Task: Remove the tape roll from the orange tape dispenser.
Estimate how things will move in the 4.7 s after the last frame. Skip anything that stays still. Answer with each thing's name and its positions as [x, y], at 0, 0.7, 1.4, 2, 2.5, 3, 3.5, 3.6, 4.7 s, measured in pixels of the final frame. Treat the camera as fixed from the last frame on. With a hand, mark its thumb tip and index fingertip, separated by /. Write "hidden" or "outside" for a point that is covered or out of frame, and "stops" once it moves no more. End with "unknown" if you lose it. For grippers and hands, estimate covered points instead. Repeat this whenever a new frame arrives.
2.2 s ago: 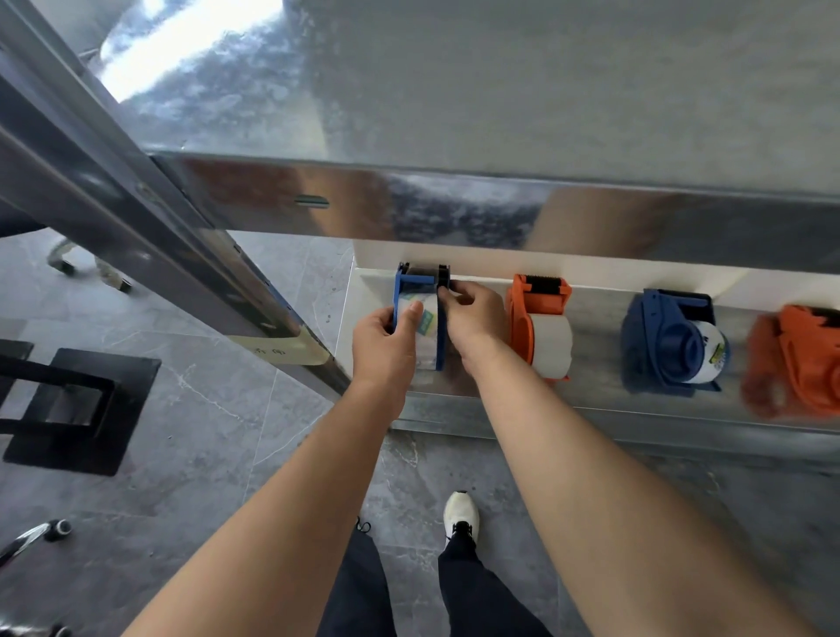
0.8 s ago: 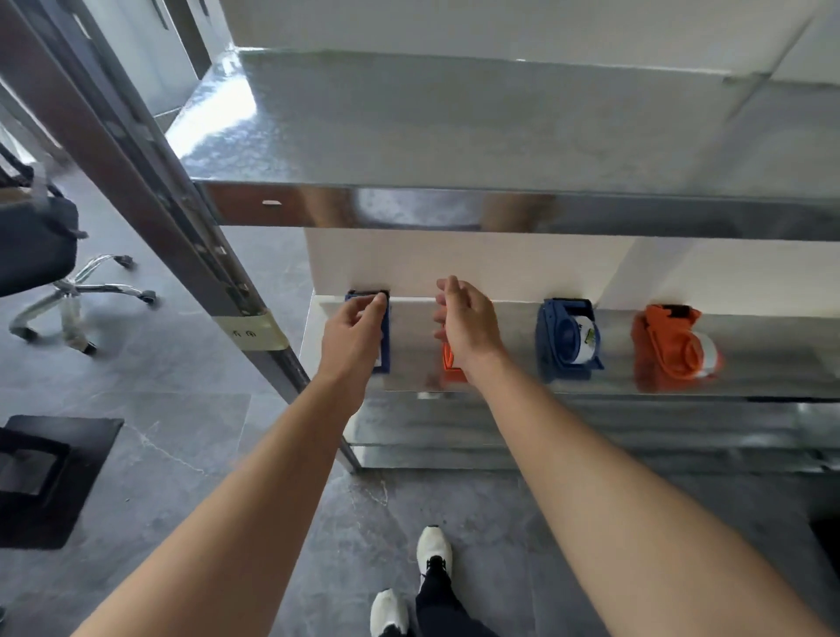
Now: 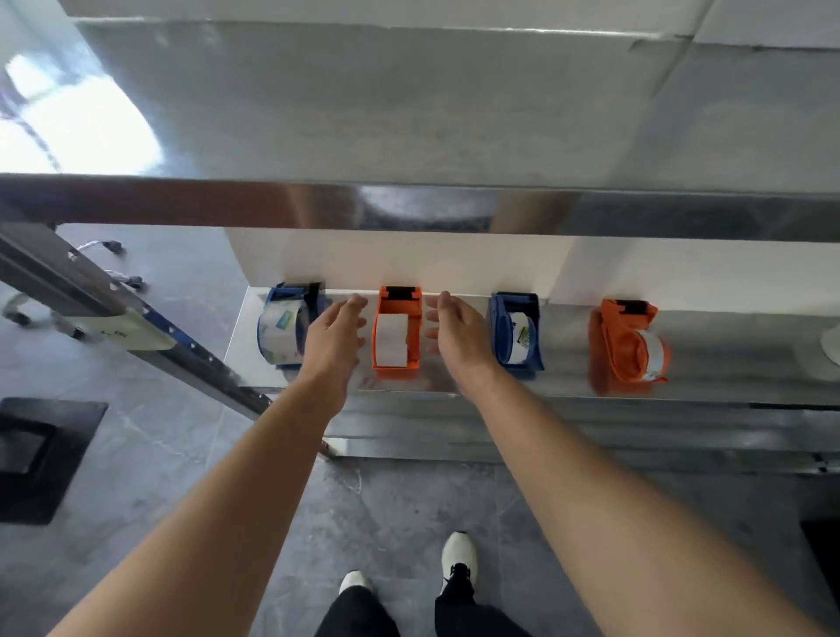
orange tape dispenser: [398, 322] [402, 319] [412, 314] [410, 321] [422, 320] [407, 312] [415, 310] [415, 310] [411, 334]
thin white tape roll: [391, 339] [394, 334] [398, 337] [399, 347] [400, 348] [399, 347] [395, 344] [395, 344] [411, 309]
left hand: [353, 295]/[366, 300] [409, 339]/[393, 313] [387, 329]/[388, 317] [378, 347]/[378, 334] [375, 349]/[379, 333] [383, 334]/[370, 329] [377, 333]/[395, 341] [376, 332]/[395, 342] [369, 312]/[393, 299]
right hand: [444, 289]/[424, 303] [442, 323]/[420, 336] [418, 329]/[419, 323] [414, 328]/[425, 317] [446, 320]/[438, 313] [415, 321]/[408, 296] [398, 341]/[408, 328] [399, 337]/[408, 329] [419, 308]/[426, 275]

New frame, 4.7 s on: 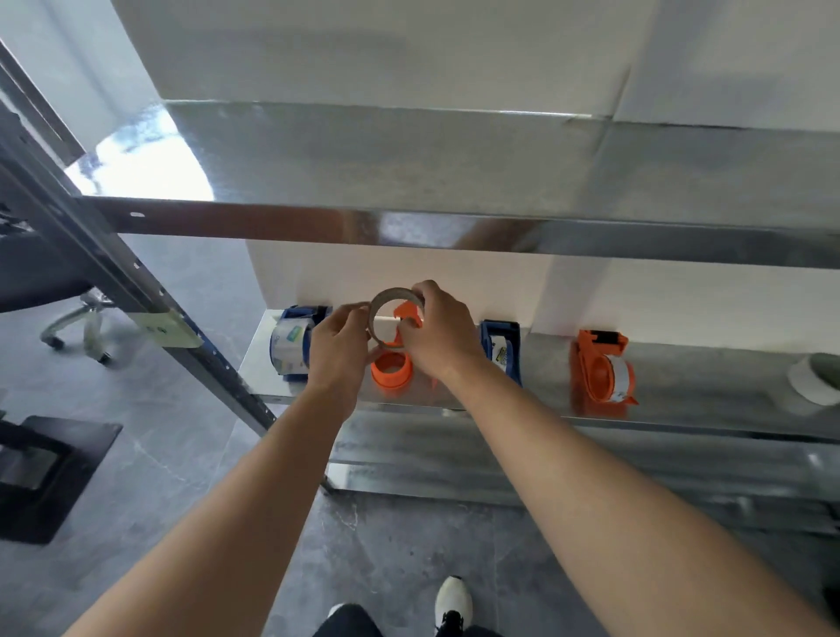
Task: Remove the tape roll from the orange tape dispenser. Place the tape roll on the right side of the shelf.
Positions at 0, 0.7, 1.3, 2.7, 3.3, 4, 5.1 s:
thin white tape roll: [396, 318] [400, 332] [576, 375] outside outside outside outside
left hand: [361, 319]/[382, 309] [346, 321]/[372, 307] [519, 355]/[554, 334] outside outside outside outside
right hand: [404, 318]/[412, 292] [413, 346]/[424, 315] [613, 403]/[639, 361] outside outside outside outside

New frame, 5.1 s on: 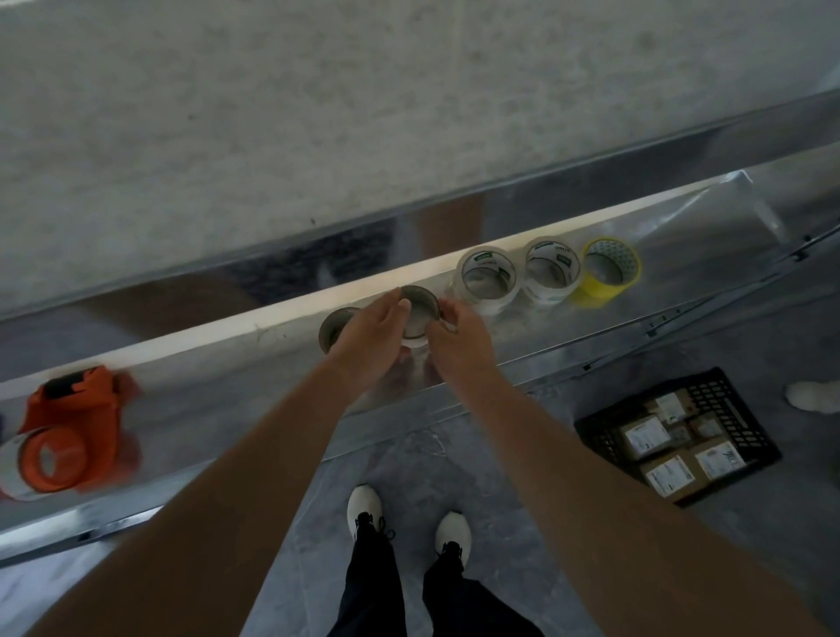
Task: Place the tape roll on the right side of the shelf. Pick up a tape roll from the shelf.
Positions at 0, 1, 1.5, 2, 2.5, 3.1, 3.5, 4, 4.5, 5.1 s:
thin white tape roll: [416, 315] [364, 359] stops
clear tape roll with green label: [487, 278] [487, 278] [485, 279] [480, 268] [483, 270] [399, 335] [237, 434] outside outside outside
left hand: [406, 294]/[412, 291] [458, 253]/[462, 265] [479, 263]/[465, 288] [460, 252]/[459, 268] [447, 268]/[459, 270] [317, 390]/[347, 353] [107, 545]/[125, 477] outside outside outside
right hand: [425, 323]/[422, 313] [524, 286]/[525, 283] [524, 286]/[533, 278] [500, 293]/[528, 265] [497, 292]/[527, 261] [446, 340]/[461, 338] [260, 490]/[285, 475] outside outside outside

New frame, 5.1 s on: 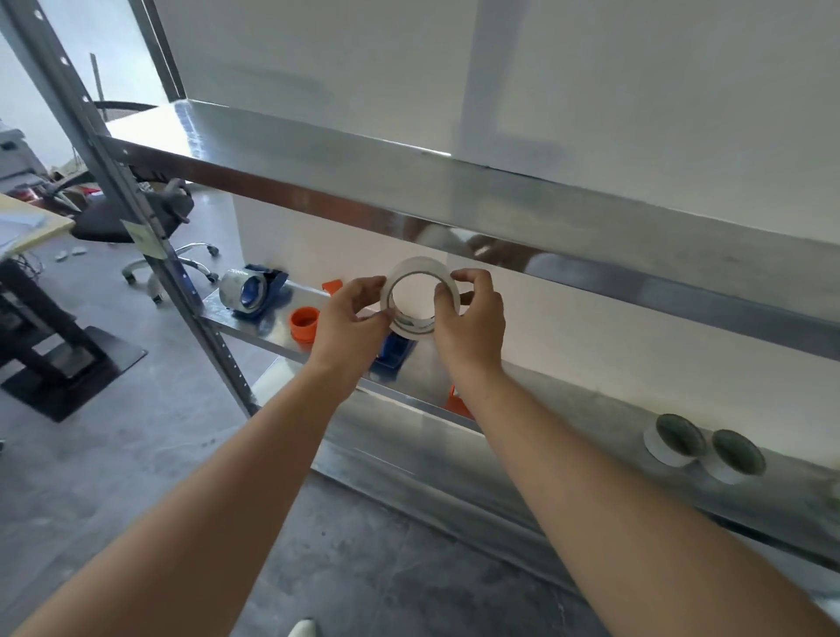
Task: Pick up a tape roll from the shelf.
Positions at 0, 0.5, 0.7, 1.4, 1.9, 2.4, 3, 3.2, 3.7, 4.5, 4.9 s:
clear tape roll with green label: [420, 297] [342, 273] [319, 270] [281, 265] [222, 247] [174, 220] [156, 210] [158, 204] [137, 202] [164, 252] [222, 266]
left hand: [391, 316]/[385, 284] [308, 277]/[320, 244] [286, 280]/[297, 236] [255, 272]/[258, 233] [208, 241]/[214, 201] [160, 221]/[172, 169] [152, 211]/[162, 161] [149, 200]/[159, 158] [132, 192]/[132, 166] [159, 241]/[165, 213] [216, 254]/[221, 236]
right hand: [441, 282]/[452, 274] [361, 258]/[374, 251] [337, 261]/[352, 244] [301, 257]/[318, 247] [234, 222]/[243, 192] [177, 196]/[195, 171] [146, 183]/[175, 165] [152, 182]/[182, 163] [130, 150]/[169, 177] [180, 216]/[191, 231] [237, 233]/[248, 248]

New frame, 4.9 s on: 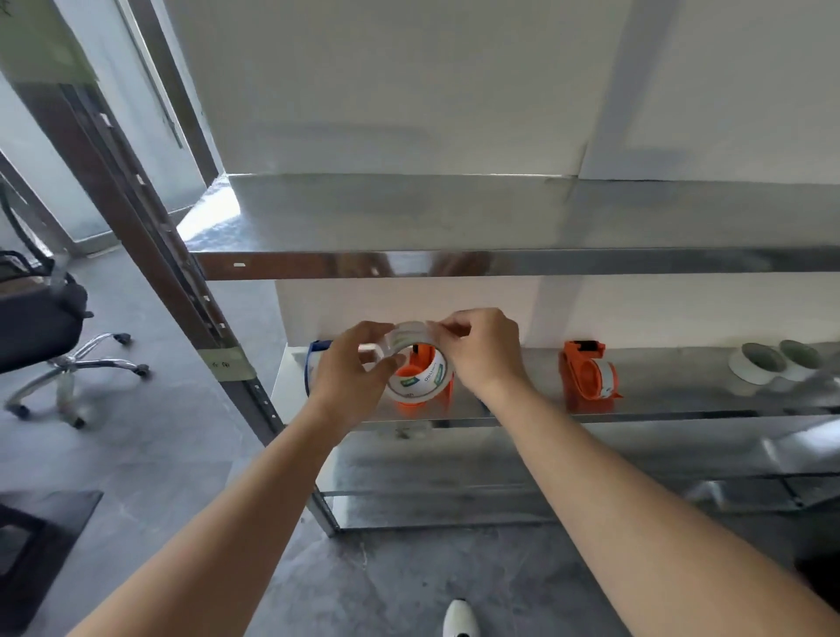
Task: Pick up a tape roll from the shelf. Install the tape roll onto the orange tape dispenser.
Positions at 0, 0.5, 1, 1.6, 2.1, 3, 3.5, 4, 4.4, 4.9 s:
clear tape roll with green label: [415, 363] [422, 362] [411, 374] [414, 374] [413, 377] [410, 379] [405, 382] [405, 387] stops
left hand: [402, 352]/[393, 329] [410, 355]/[407, 339] [398, 363]/[395, 355] [403, 368]/[397, 370] [403, 377]/[394, 381] [400, 369]/[396, 382] [415, 376]/[411, 378] [414, 387]/[409, 385] [414, 389]/[409, 383] [405, 387]/[408, 385]
right hand: [428, 320]/[433, 332] [438, 323]/[443, 334] [418, 345]/[419, 349] [431, 357]/[439, 341] [431, 364]/[434, 354] [437, 372]/[437, 361] [422, 354]/[424, 358] [405, 348]/[411, 348] [404, 339]/[411, 343] [410, 322]/[419, 334]

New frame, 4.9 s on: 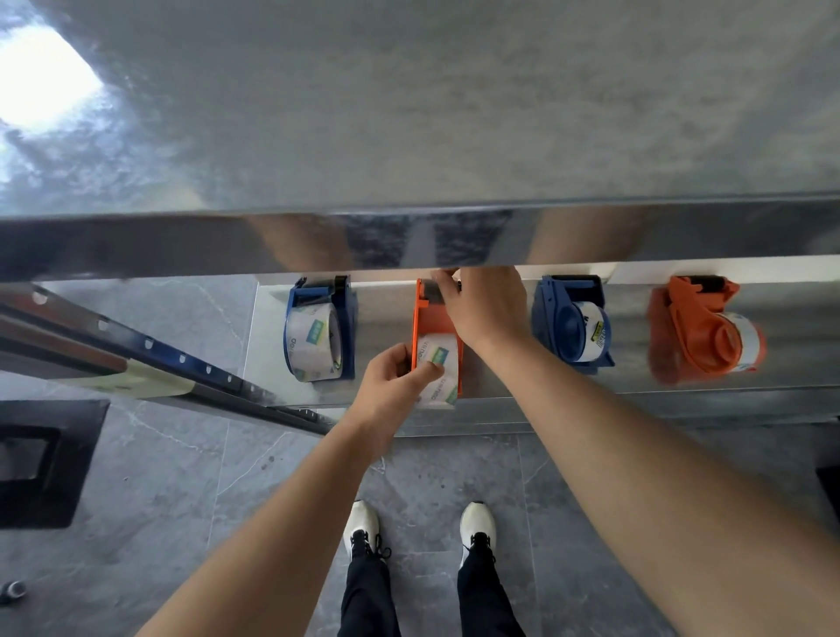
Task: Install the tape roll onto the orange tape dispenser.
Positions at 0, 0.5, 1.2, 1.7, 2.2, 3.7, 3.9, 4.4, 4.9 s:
orange tape dispenser: [436, 328] [437, 331] [438, 332] [439, 331] [438, 338] [434, 351] [434, 356] [424, 367] [425, 367]
clear tape roll with green label: [437, 368] [435, 372] [427, 378] [428, 378] [425, 384] [423, 399] [422, 406] [408, 417] [403, 415]
left hand: [437, 366]/[440, 360] [432, 360]/[440, 359] [432, 367]/[436, 364] [429, 339]/[437, 360] [425, 373]/[431, 374] [426, 361]/[431, 379] [426, 379]/[429, 386] [412, 414]/[414, 395] [399, 413]/[411, 393]
right hand: [444, 263]/[457, 280] [442, 255]/[452, 270] [468, 264]/[467, 272] [466, 267]/[473, 276] [446, 256]/[458, 266] [445, 260]/[453, 279] [449, 268]/[456, 289] [449, 276]/[457, 295] [452, 349]/[460, 340]

